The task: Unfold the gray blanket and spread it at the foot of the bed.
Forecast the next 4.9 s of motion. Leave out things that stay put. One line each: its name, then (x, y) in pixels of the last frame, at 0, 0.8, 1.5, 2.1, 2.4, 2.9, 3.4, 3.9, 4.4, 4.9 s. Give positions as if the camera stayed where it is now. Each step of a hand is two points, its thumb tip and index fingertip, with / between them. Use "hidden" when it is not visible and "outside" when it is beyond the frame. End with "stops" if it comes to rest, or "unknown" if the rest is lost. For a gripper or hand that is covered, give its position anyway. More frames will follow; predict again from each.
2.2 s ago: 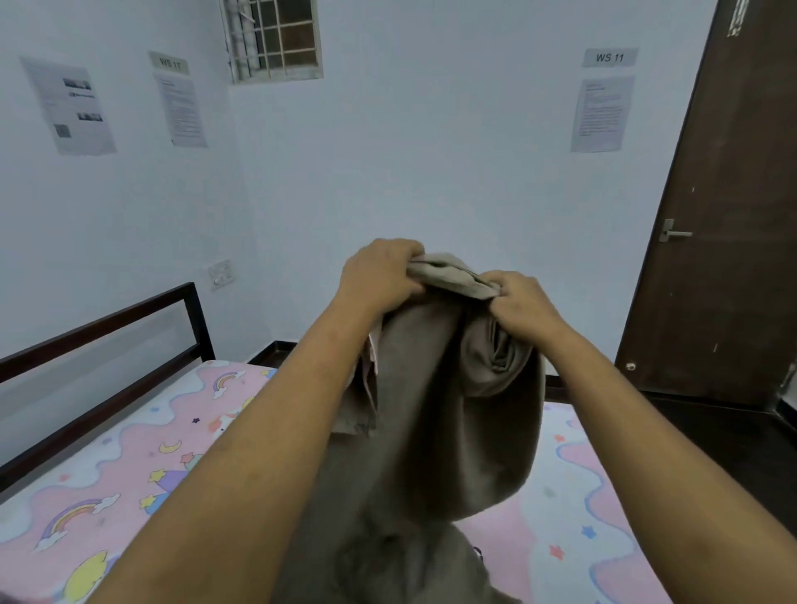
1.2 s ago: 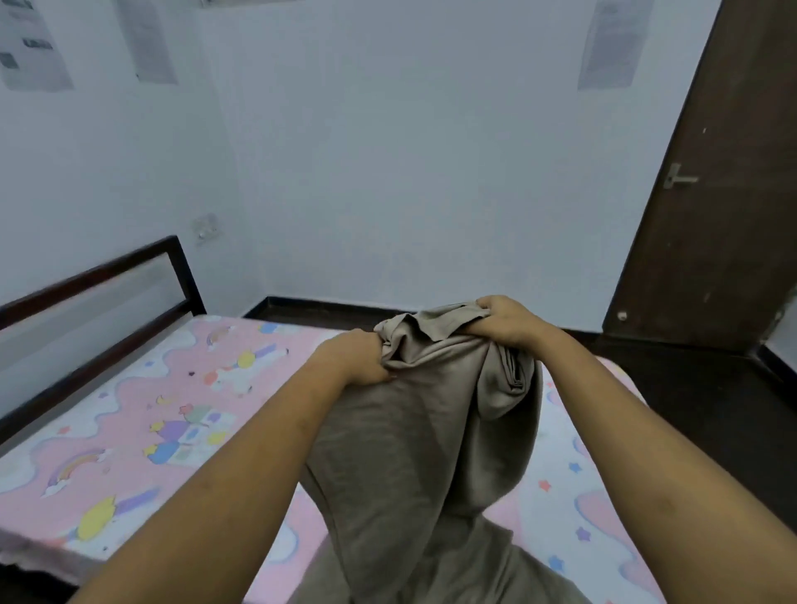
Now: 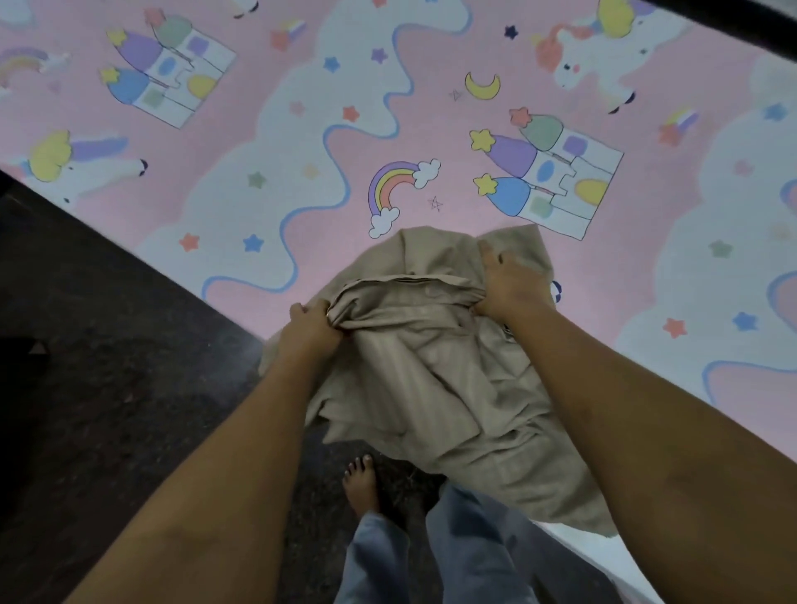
gray striped blanket: (442, 374) (523, 342) hidden outside outside outside (772, 417) (726, 508) (723, 452) (731, 435)
left hand: (343, 327)/(330, 308) (491, 221)/(507, 208) unknown
right hand: (470, 310)/(484, 241) (554, 265)/(549, 273) unknown

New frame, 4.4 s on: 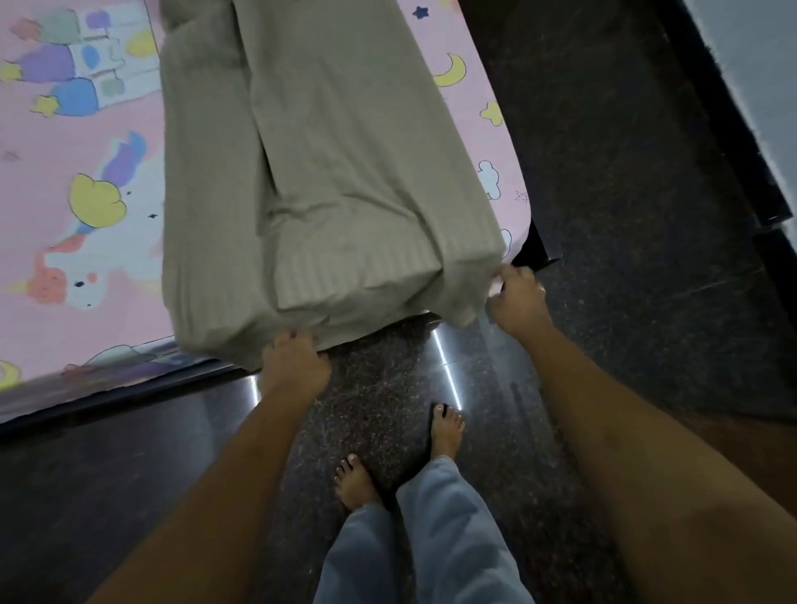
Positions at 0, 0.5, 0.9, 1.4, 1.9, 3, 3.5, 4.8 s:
gray striped blanket: (318, 125) (317, 110) (368, 124) (359, 131) (351, 151) (346, 124) (360, 106) (363, 65)
left hand: (320, 354)/(313, 336) (393, 269)/(384, 251) (448, 268)/(443, 247) (265, 261)/(222, 260) (233, 285)/(229, 295) (378, 244)/(354, 211) (399, 219)/(358, 199) (468, 82)/(428, 70)
right hand: (497, 296)/(493, 276) (477, 212)/(483, 216) (554, 312)/(558, 323) (505, 215)/(526, 197) (501, 210)/(513, 194) (497, 172)/(514, 157) (517, 138)/(523, 141) (471, 42)/(461, 34)

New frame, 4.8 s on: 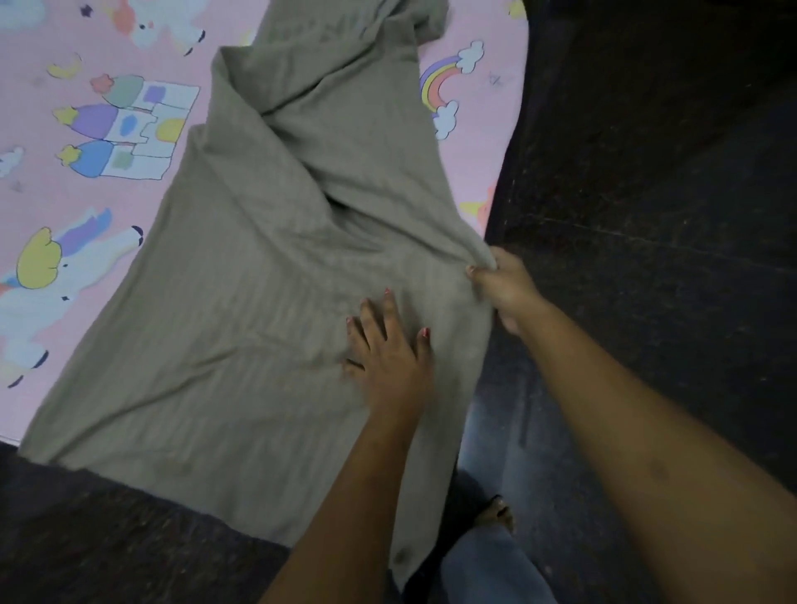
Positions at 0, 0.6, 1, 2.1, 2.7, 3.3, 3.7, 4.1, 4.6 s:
gray striped blanket: (299, 262) (307, 234) (311, 180) (360, 126) (356, 93) (345, 42) (365, 17) outside outside
left hand: (423, 328)/(383, 291) (434, 233)/(410, 238) (380, 120)/(347, 139) (472, 24)/(415, 29) outside/(379, 44) outside/(453, 30) outside outside outside
right hand: (470, 272)/(463, 257) (435, 233)/(429, 218) (423, 93)/(442, 81) outside outside outside outside outside outside

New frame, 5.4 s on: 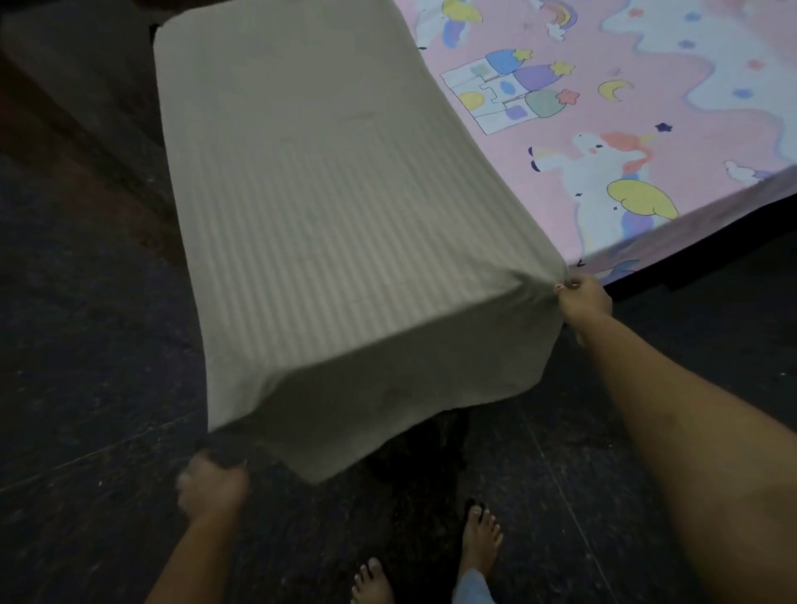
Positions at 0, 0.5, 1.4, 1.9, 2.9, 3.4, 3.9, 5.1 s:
gray striped blanket: (355, 218) (340, 190) (351, 182) (348, 186) (294, 179) (307, 181) (328, 164) (286, 166)
left hand: (252, 464)/(219, 470) (368, 337)/(351, 304) (492, 289)/(477, 251) (370, 302)/(355, 278) (264, 338)/(243, 297) (372, 312)/(362, 269) (323, 248)/(316, 228) (195, 250)/(180, 230)
right hand: (555, 283)/(563, 281) (518, 244)/(557, 243) (504, 204)/(521, 209) (482, 246)/(485, 209) (251, 315)/(263, 288) (488, 260)/(500, 237) (329, 283)/(327, 274) (256, 216)/(289, 200)

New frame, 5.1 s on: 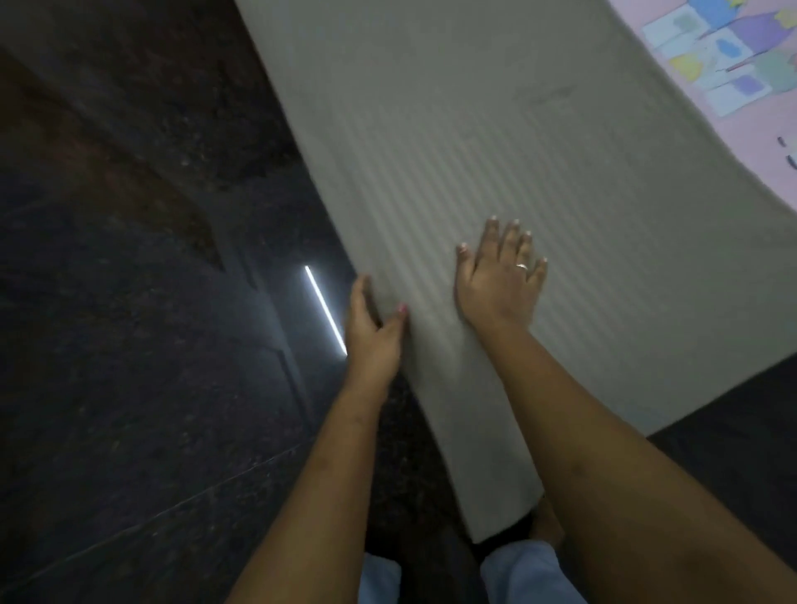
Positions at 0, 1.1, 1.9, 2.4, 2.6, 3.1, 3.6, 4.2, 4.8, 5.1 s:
gray striped blanket: (529, 187) (468, 106) (475, 122) (530, 144) (529, 161) (546, 158) (628, 142) (610, 166) (675, 187) (655, 185)
left hand: (404, 306)/(368, 274) (328, 104)/(304, 80) (485, 198)/(488, 143) (607, 291)/(567, 232) (640, 359)/(590, 303) (713, 302)/(653, 263) outside (497, 371)/(438, 393) (564, 449)/(533, 441) (572, 455)/(577, 466)
right hand: (463, 249)/(495, 223) (369, 109)/(407, 94) (647, 200)/(702, 179) (722, 243)/(792, 206) (723, 245)/outside (707, 195)/(703, 190) (783, 167)/(755, 170) outside/(791, 254) outside outside

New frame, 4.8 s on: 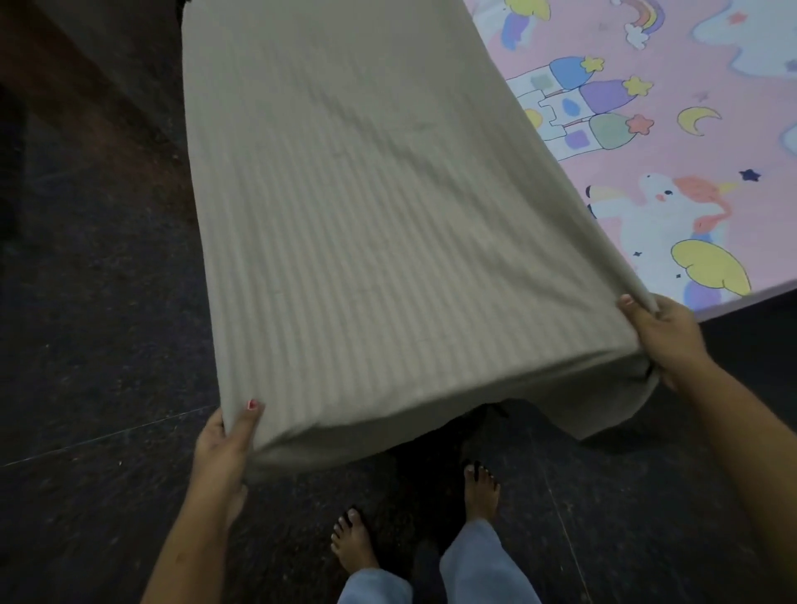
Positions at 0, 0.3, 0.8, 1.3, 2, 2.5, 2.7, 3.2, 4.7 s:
gray striped blanket: (392, 212) (400, 210) (399, 211) (394, 205) (398, 191) (386, 181) (385, 194) (310, 165) outside
left hand: (259, 399)/(256, 394) (297, 415)/(301, 425) (296, 439)/(292, 439) (444, 381)/(411, 327) (533, 325)/(510, 284) (495, 293)/(484, 268) (362, 302)/(346, 274) (169, 320)/(159, 286) outside/(133, 1)
right hand: (622, 292)/(618, 302) (618, 304)/(622, 309) (628, 300)/(637, 311) (611, 257)/(623, 269) (601, 220)/(610, 238) (526, 222)/(530, 186) (364, 294)/(361, 264) (219, 242)/(253, 214) outside

